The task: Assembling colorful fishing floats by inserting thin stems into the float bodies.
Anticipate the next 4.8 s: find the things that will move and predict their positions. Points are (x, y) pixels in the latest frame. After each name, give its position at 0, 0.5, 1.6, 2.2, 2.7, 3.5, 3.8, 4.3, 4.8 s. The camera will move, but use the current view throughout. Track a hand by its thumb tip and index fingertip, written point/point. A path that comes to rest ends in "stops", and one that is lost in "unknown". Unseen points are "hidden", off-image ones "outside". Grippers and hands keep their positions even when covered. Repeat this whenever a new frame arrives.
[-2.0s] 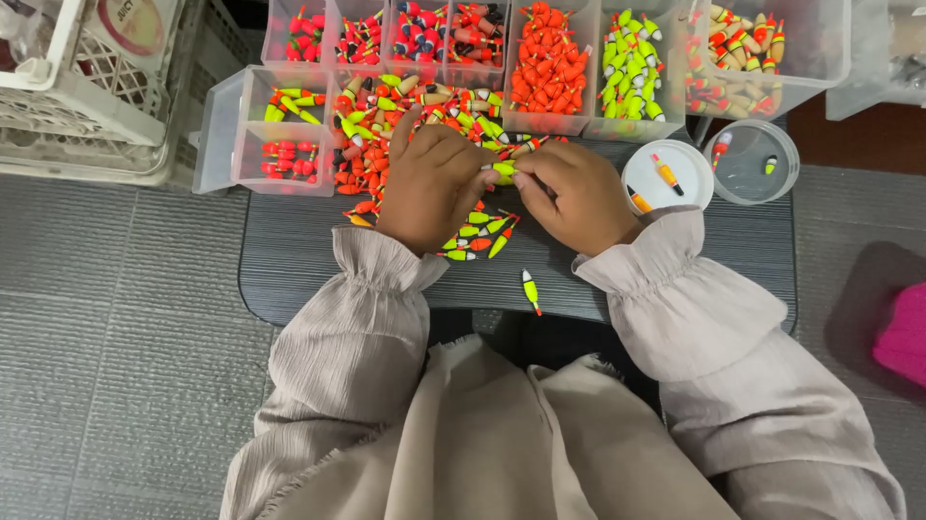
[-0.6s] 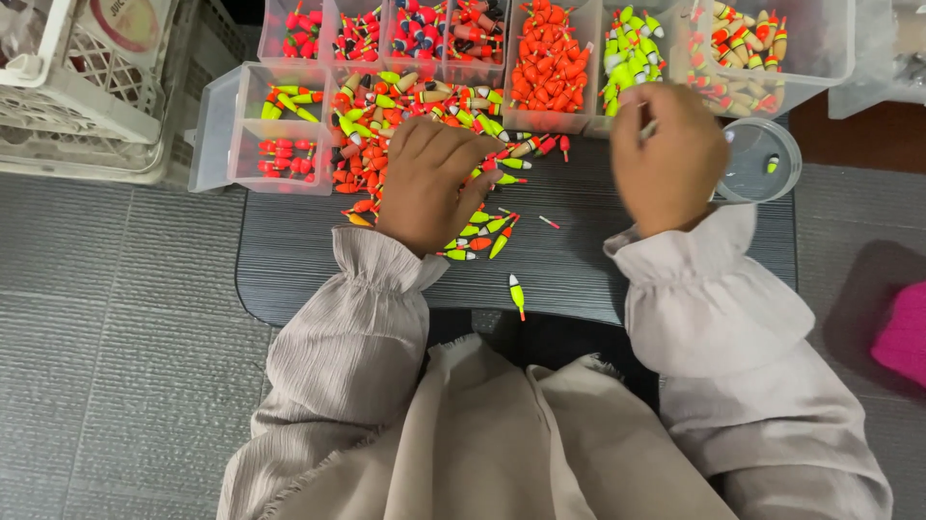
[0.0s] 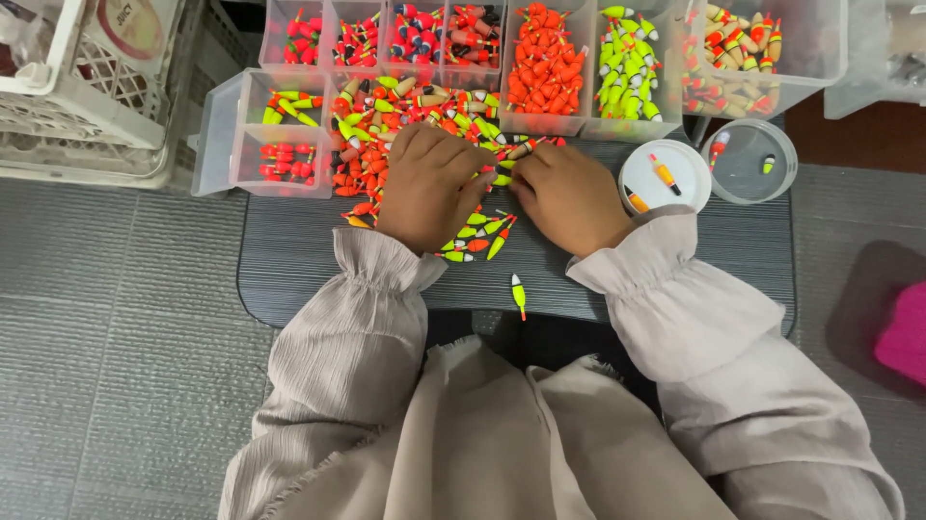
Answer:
yellow float with white tip: (502, 181) (501, 175) (521, 149) (507, 157) (510, 157) hidden hidden hidden hidden
yellow float with white tip: hidden hidden (495, 227) (495, 227) (495, 227) (495, 227) (495, 227) (520, 177) (519, 172)
left hand: (493, 171)/(493, 155) (509, 177)/(495, 163) (509, 146)/(506, 161) (514, 174)/(508, 163) (510, 163)/(509, 153) (486, 128)/(480, 93) (482, 129)/(485, 100) (508, 167)/(507, 163) (510, 170)/(506, 165)
right hand: (516, 186)/(520, 174) (517, 180)/(511, 174) (540, 162)/(530, 155) (542, 163)/(541, 164) (539, 164)/(542, 167) (565, 158)/(566, 160) (509, 231)/(508, 222) (531, 178)/(532, 175) (532, 175)/(529, 176)

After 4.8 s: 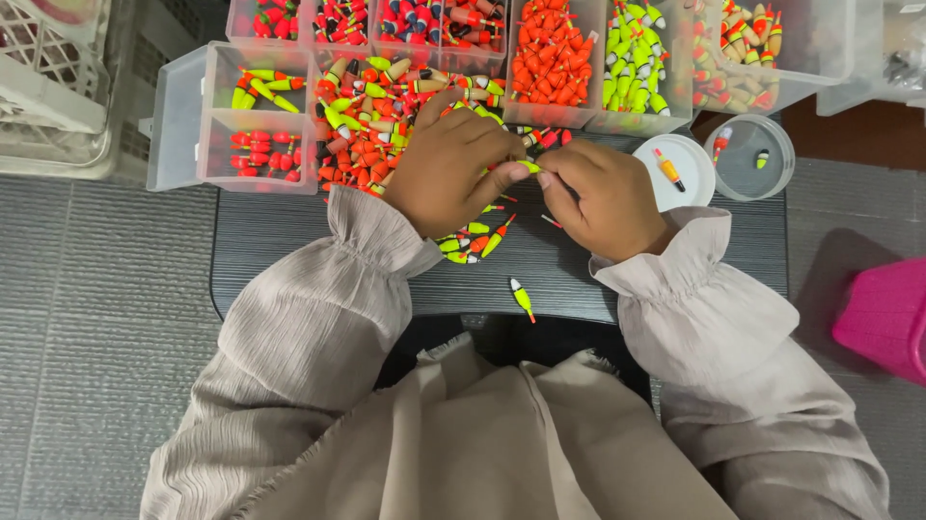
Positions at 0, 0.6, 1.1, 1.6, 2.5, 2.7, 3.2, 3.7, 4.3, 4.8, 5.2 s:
yellow float with white tip: (527, 168) (528, 155) (527, 159) (531, 161) (624, 76) hidden hidden hidden hidden hidden hidden
yellow float with white tip: (515, 159) (515, 159) (515, 159) (515, 159) (515, 159) (515, 159) (523, 149) (527, 147) (534, 148) stops
left hand: (525, 168)/(517, 161) (523, 159)/(521, 147) (532, 169)/(520, 150) (528, 159)/(523, 156) (515, 131)/(513, 100) (494, 111)/(498, 92) (508, 147)/(501, 141) (508, 138)/(504, 142) (514, 142)/(511, 143) stops
right hand: (545, 173)/(541, 173) (547, 162)/(545, 166) (549, 164)/(546, 168) (552, 167)/(540, 179) (634, 95)/(627, 108) (600, 108)/(612, 83) (530, 158)/(539, 143) (540, 155)/(544, 145) (544, 151)/(550, 144) (544, 158)/(551, 154) (546, 157)/(549, 153)

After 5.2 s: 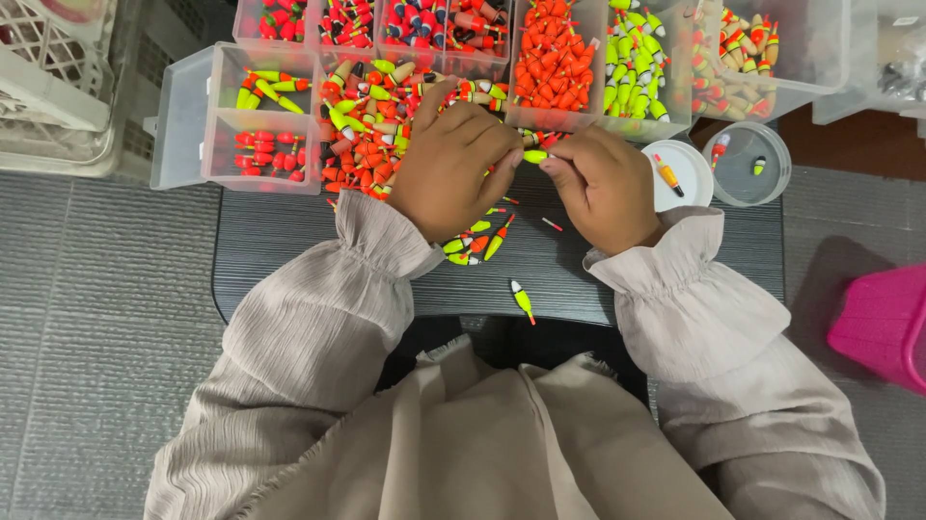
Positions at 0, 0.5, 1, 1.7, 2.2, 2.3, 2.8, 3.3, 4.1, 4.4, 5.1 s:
yellow float with white tip: (535, 156) (537, 155) (537, 152) (512, 185) (512, 185) (537, 236) hidden hidden hidden hidden hidden
yellow float with white tip: hidden hidden hidden hidden hidden hidden hidden (502, 185) (527, 158) stops
left hand: (517, 150)/(515, 148) (516, 148)/(516, 147) (517, 148)/(515, 149) (502, 128)/(507, 135) (503, 130)/(508, 122) (500, 130)/(508, 122) (487, 221)/(480, 205) (497, 196)/(490, 181) (517, 157)/(517, 144) (526, 166)/(522, 143) (525, 166)/(523, 144)
right hand: (548, 160)/(551, 156) (534, 167)/(553, 140) (542, 159)/(554, 151) (608, 110)/(605, 104) (541, 244)/(541, 220) (535, 245)/(542, 234) (612, 105)/(634, 75) (516, 192)/(516, 181) (544, 165)/(541, 167) stops

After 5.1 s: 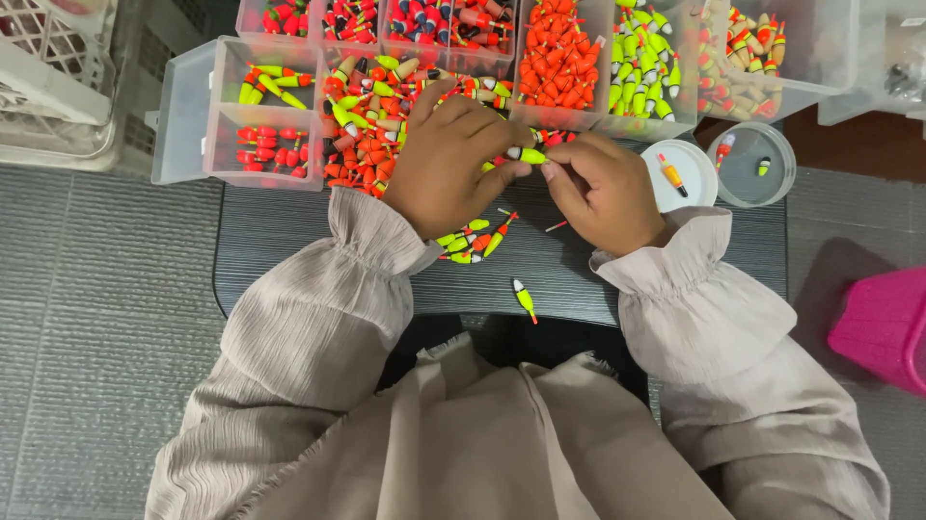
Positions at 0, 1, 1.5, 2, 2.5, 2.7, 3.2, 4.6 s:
yellow float with white tip: (530, 155) (531, 154) (534, 154) (535, 154) (669, 60) hidden hidden hidden
left hand: (530, 165)/(528, 143) (530, 158)/(527, 143) (527, 152)/(529, 144) (529, 146)/(532, 144) (496, 132)/(512, 121) (490, 134)/(506, 123) (473, 227)/(469, 219) (519, 177)/(520, 162)
right hand: (549, 164)/(546, 166) (549, 162)/(548, 163) (550, 161)/(546, 170) (548, 162)/(539, 173) (681, 87)/(662, 96) (708, 86)/(735, 26) (514, 213)/(513, 196) (558, 169)/(547, 165)

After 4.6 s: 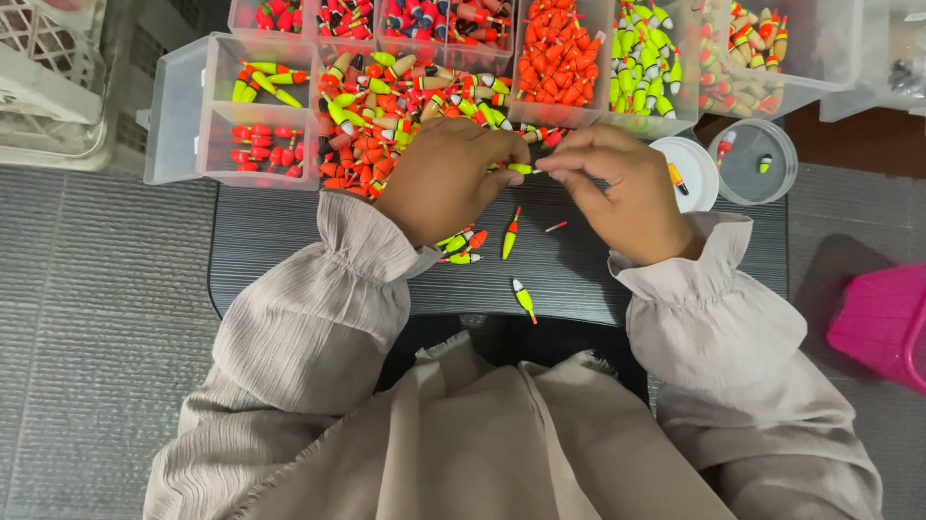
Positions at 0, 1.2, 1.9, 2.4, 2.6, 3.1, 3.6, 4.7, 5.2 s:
yellow float with white tip: (519, 169) (524, 174) (520, 186) (556, 244) stops
long yellow float with orange band: (509, 240) (509, 240) (509, 240) (509, 240) (509, 240) (530, 178) (535, 165) stops
left hand: (516, 176)/(517, 161) (524, 180)/(528, 170) (521, 171)/(531, 157) (476, 147)/(483, 135) (481, 161)/(487, 146) (512, 179)/(509, 174) (510, 168)/(516, 158) stops
right hand: (556, 168)/(545, 164) (552, 167)/(557, 172) (552, 154)/(548, 148) (563, 159)/(559, 152) (527, 226)/(530, 209) (537, 186)/(540, 171) (543, 168)/(550, 151) stops

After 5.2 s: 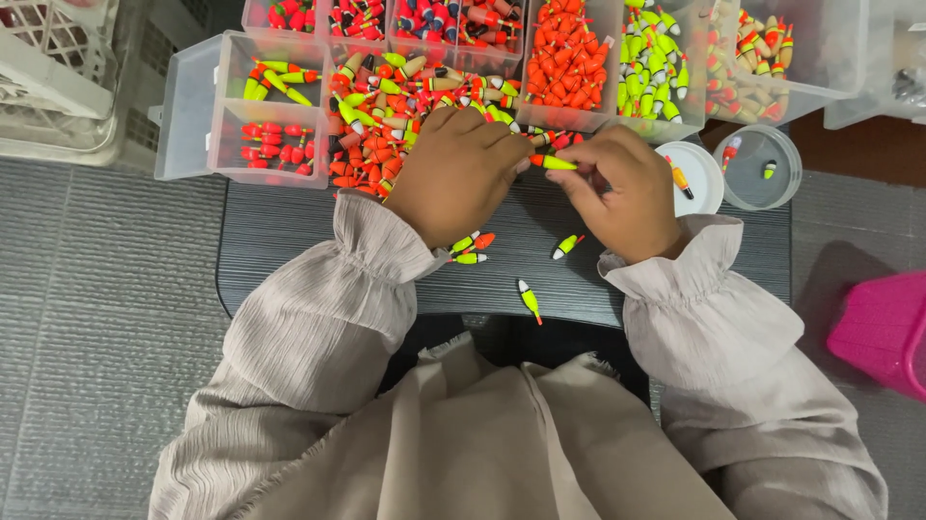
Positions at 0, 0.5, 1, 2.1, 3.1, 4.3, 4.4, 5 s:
long yellow float with orange band: (554, 163) (555, 160) (525, 104) hidden hidden hidden hidden hidden
yellow float with white tip: hidden hidden hidden (515, 205) (545, 167) stops
left hand: (521, 163)/(524, 153) (523, 161)/(525, 151) (443, 130)/(457, 141) (494, 156)/(486, 140) (525, 167)/(517, 158) (526, 162)/(523, 162) (520, 162)/(520, 160) (524, 161)/(524, 167)
right hand: (553, 166)/(560, 152) (556, 161)/(558, 146) (559, 172)/(571, 159) (532, 205)/(529, 200) (540, 173)/(551, 156) (549, 174)/(556, 156) (548, 177)/(562, 149) (556, 173)/(557, 158)

